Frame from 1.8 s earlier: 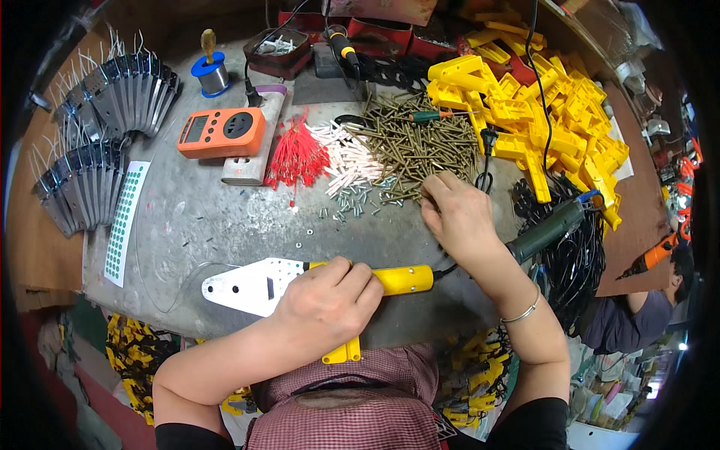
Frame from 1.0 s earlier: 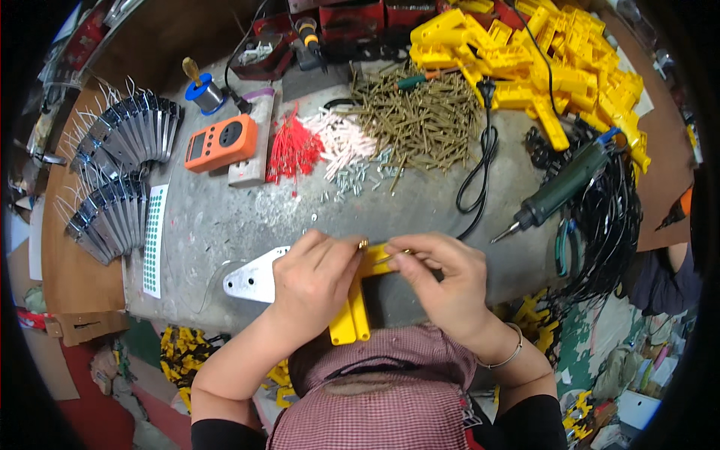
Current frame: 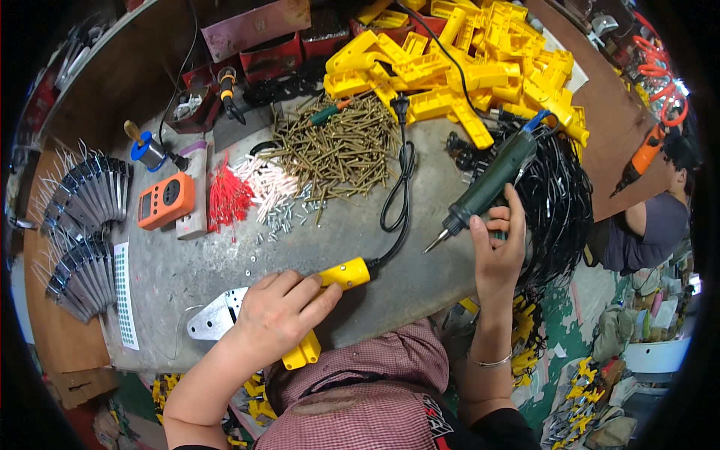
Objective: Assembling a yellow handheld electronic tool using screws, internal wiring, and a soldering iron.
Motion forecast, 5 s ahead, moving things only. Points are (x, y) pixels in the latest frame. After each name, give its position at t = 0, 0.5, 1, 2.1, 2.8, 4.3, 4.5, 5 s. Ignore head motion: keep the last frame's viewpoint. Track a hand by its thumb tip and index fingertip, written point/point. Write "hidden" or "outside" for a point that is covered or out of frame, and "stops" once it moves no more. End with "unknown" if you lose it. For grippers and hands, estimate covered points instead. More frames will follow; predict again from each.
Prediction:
yellow tool with metal plate and power cord: (281, 301) (275, 307) (279, 300) (281, 303) (284, 306) (290, 302) (290, 302) (299, 300)
dark green electric screwdriver: (489, 186) (509, 205) (456, 238) (458, 233) (316, 258) (338, 274) (265, 294) (193, 305)
left hand: (315, 310)/(334, 290) (322, 317)/(337, 295) (309, 305)/(308, 292) (314, 298)/(301, 279) (343, 298)/(338, 282) (344, 311)/(346, 286) (323, 359)/(332, 325) (335, 357)/(338, 325)
right hand: (475, 219)/(506, 189) (515, 209)/(511, 169) (532, 215)/(452, 155) (537, 207)/(456, 151) (370, 341)/(338, 213) (379, 332)/(377, 214) (312, 426)/(271, 238) (182, 367)/(186, 257)

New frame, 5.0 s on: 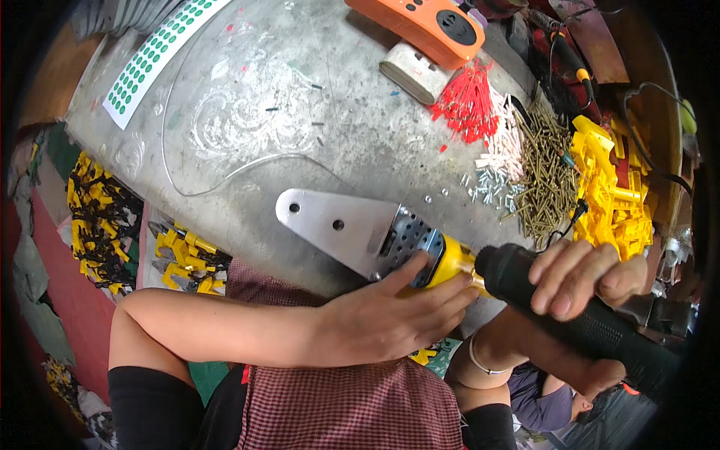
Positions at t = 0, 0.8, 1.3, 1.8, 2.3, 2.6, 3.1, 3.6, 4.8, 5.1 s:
yellow tool with metal plate and power cord: (422, 250) (435, 215) (432, 207) (438, 218) (411, 245) (417, 265) stops
dark green electric screwdriver: (574, 317) (507, 398) (535, 395) (523, 387) (590, 329) (563, 299) (541, 279) (537, 277) (538, 287) (540, 291)
small silver nut: (428, 198) (428, 198) (428, 198) (428, 198) (428, 198) (452, 177) hidden hidden (407, 256) (405, 257)
left hand: (427, 338)/(456, 314) (446, 297)/(482, 277) (421, 293)/(478, 278) (448, 298)/(474, 276) (418, 343)/(453, 312) (419, 194)/(420, 181) (407, 228)/(411, 220) (387, 259)/(392, 255) (393, 262)/(402, 252) (393, 263)/(400, 254)
right hand: (602, 411)/(614, 278) (537, 441)/(545, 409) outside/(597, 418) (552, 402)/(553, 392) (628, 371)/(638, 318) (607, 321)/(606, 291) (589, 299)/(585, 268) (589, 291)/(582, 267) (591, 290)/(581, 267) (595, 294)/(583, 271)

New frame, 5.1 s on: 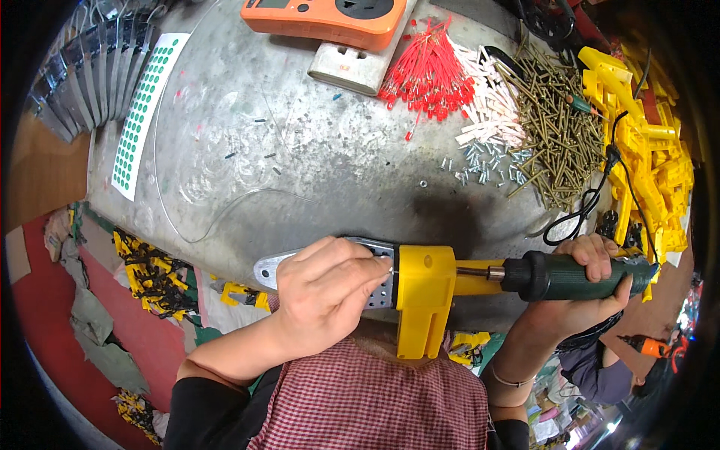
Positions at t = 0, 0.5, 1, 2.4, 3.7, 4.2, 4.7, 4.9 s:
yellow tool with metal plate and power cord: (398, 276) (401, 283) (401, 283) (395, 273) (376, 336) (228, 178) stops
dark green electric screwdriver: (568, 277) (578, 299) (561, 312) (546, 311) (616, 307) stops
sheet of green dot stickers: (144, 112) (144, 112) (144, 112) (144, 112) (144, 112) (144, 112) (160, 114) (177, 98)
small silver nut: (423, 183) (423, 183) hidden (386, 299) hidden hidden hidden hidden
left hand: (379, 275)/(382, 267) (388, 216)/(400, 206) (402, 205)/(397, 208) (374, 303)/(375, 294) (292, 329)/(318, 342) (192, 197)/(181, 179) (135, 166)/(118, 162) (150, 160)/(130, 158)
right hand: (630, 279)/(615, 252) (628, 303)/(624, 267) (608, 309)/(604, 274) (604, 315)/(597, 288) (580, 209)/(587, 214) outside outside outside

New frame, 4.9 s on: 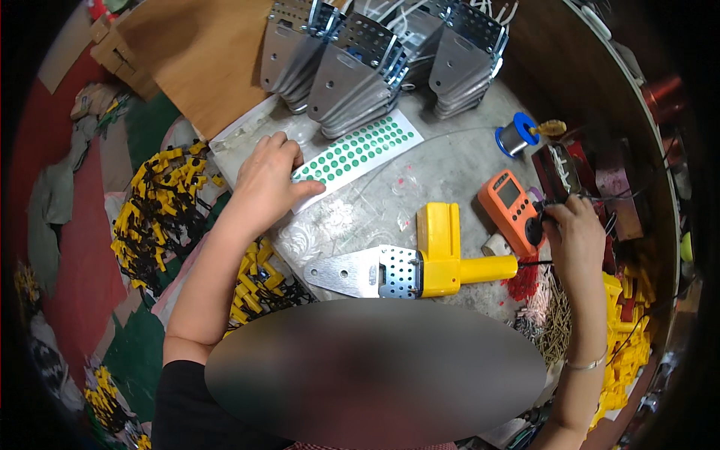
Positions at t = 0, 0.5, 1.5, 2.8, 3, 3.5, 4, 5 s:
yellow tool with metal plate and power cord: (419, 272) (419, 272) (419, 272) (419, 272) (419, 272) (430, 259) (268, 315) hidden
sheet of green dot stickers: (354, 154) (341, 204) (425, 174) (369, 176) (376, 200) stops
left hand: (315, 185)/(293, 162) (286, 221)/(286, 193) (456, 184)/(460, 154) (394, 150)/(436, 106) (379, 214)/(415, 187) (493, 286)/(507, 261) (299, 343)/(307, 327) (260, 46)/(236, 30)
right hand: (551, 227)/(552, 215) (538, 230)/(540, 216) (514, 193)/(520, 170) (473, 218)/(473, 216) (463, 235)/(462, 237) (552, 237)/(553, 224) (453, 408)/(440, 379) (504, 384)/(507, 368)

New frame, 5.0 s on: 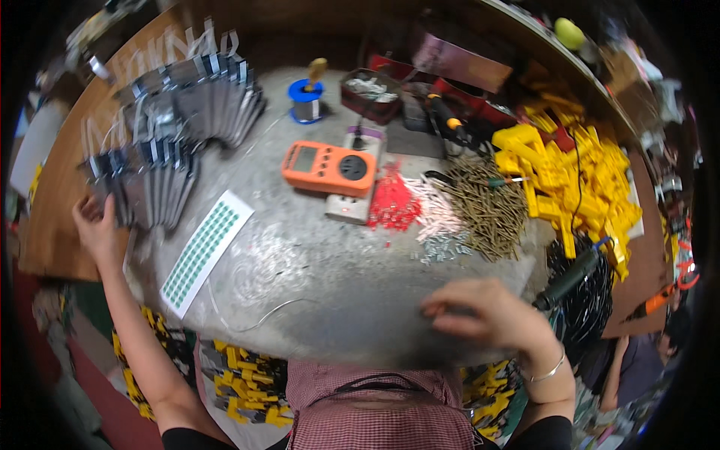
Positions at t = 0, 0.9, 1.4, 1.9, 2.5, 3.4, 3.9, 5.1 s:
metal heating plate with white wires: (103, 191) (379, 322) (395, 316) (377, 315) (441, 314) stops
yellow plastic handle housing: hidden hidden hidden (531, 200) (435, 345) (374, 290) (405, 285) (423, 300)
few long brass screws: hidden hidden hidden hidden hidden (469, 232) (499, 258) hidden
left hand: (107, 196)/(88, 196) (412, 335)/(415, 282) (428, 337)/(438, 277) (429, 342)/(429, 298) (446, 359)/(424, 267) (384, 321)/(374, 268) (421, 323)/(402, 272) (430, 316)/(431, 278)
right hand: (440, 320)/(432, 302) (479, 182)/(481, 176) (437, 328)/(444, 320) (519, 220)/(518, 219) (494, 356)/(477, 327) (473, 247)/(476, 238) (504, 252)/(503, 237) (470, 321)/(469, 311)

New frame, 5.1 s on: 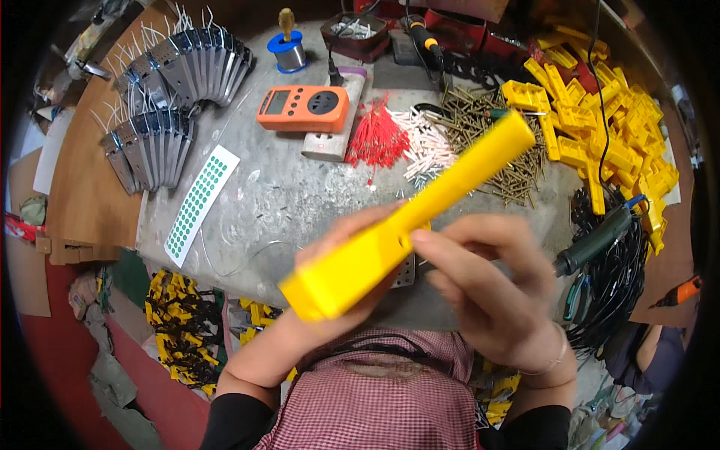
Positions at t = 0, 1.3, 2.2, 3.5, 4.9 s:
dark green electric screwdriver: (593, 243) (596, 239) (556, 257) (552, 256) hidden
yellow plastic handle housing: (388, 238) (439, 265) (439, 261) (442, 264) hidden
left hand: (401, 261)/(395, 210) (410, 311)/(458, 272) (416, 303)/(458, 239) (428, 305)/(456, 233) (407, 23)/(399, 31)
right hand: (442, 270)/(426, 251) (560, 253)/(593, 225) (602, 246)/(582, 216) (584, 254)/(568, 225) (571, 250)/(548, 226)

